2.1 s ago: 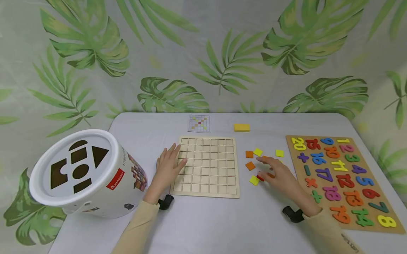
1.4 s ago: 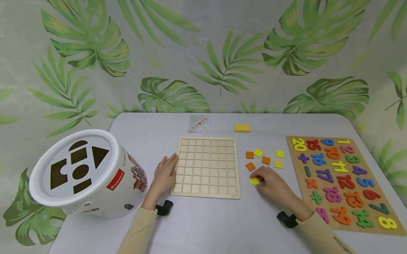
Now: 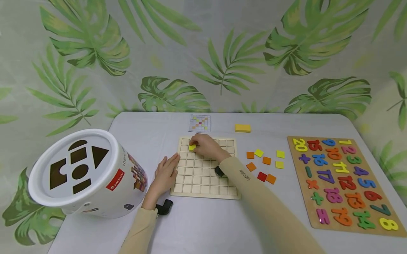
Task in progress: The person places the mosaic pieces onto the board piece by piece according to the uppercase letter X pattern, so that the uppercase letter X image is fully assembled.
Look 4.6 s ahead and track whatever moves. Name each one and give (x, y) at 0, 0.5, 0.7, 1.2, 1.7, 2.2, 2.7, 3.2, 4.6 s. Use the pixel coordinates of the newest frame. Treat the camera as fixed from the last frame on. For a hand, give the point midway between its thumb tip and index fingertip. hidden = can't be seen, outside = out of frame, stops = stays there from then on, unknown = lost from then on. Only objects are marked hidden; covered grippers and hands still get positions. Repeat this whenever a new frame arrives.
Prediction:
orange square tile: (250, 155) (250, 155) (250, 155) (250, 155) (250, 155) (246, 152) (225, 150) stops
right hand: (195, 147) (195, 148) (195, 148) (234, 148) (254, 155) (249, 152) (228, 150) (225, 149) (257, 152)

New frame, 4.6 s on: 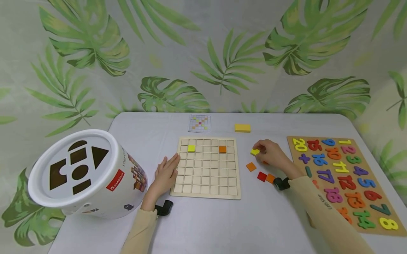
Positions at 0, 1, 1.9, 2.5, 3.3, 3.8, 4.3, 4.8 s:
yellow square tile: (255, 152) (198, 156) stops
orange square tile: (251, 167) (251, 167) (251, 167) (250, 166) (218, 156) (215, 156) stops
right hand: (256, 152) (203, 155) (247, 160) (250, 166) (220, 156) (217, 157) (221, 156) (257, 159)

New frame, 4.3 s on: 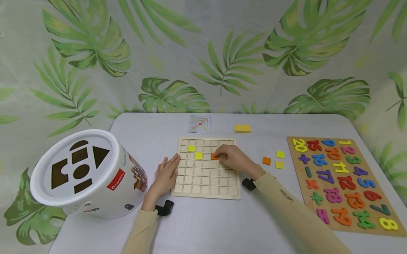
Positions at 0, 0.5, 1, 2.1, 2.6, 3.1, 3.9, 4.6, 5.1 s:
red square tile: (262, 177) (262, 177) (262, 177) (226, 165) (207, 164) stops
orange square tile: (266, 161) (266, 161) (266, 161) (266, 161) (266, 161) (266, 161) (266, 161) (248, 161) (206, 169)
right hand: (221, 157) (256, 159) (269, 176) (229, 167) (210, 163) (209, 163) (268, 160) (251, 161) (209, 169)

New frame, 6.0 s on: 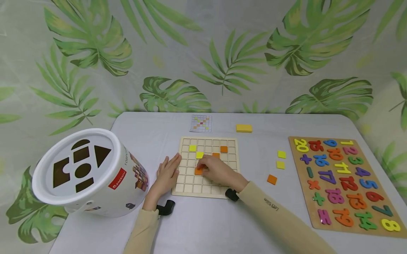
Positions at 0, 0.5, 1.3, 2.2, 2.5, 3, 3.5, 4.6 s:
yellow square tile: (280, 165) (280, 165) (278, 164) (218, 171) stops
orange square tile: (272, 179) (272, 179) (272, 179) (272, 179) (272, 179) (272, 179) (272, 179) (238, 173)
right hand: (204, 170) (260, 159) (279, 164) (221, 171) (218, 171) (221, 170) (264, 168) (240, 174)

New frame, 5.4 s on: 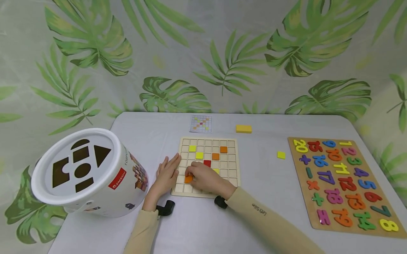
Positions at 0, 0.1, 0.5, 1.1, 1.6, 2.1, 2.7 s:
right hand: (193, 179) (192, 179) (193, 178) (210, 170) (276, 154) (280, 157) unknown

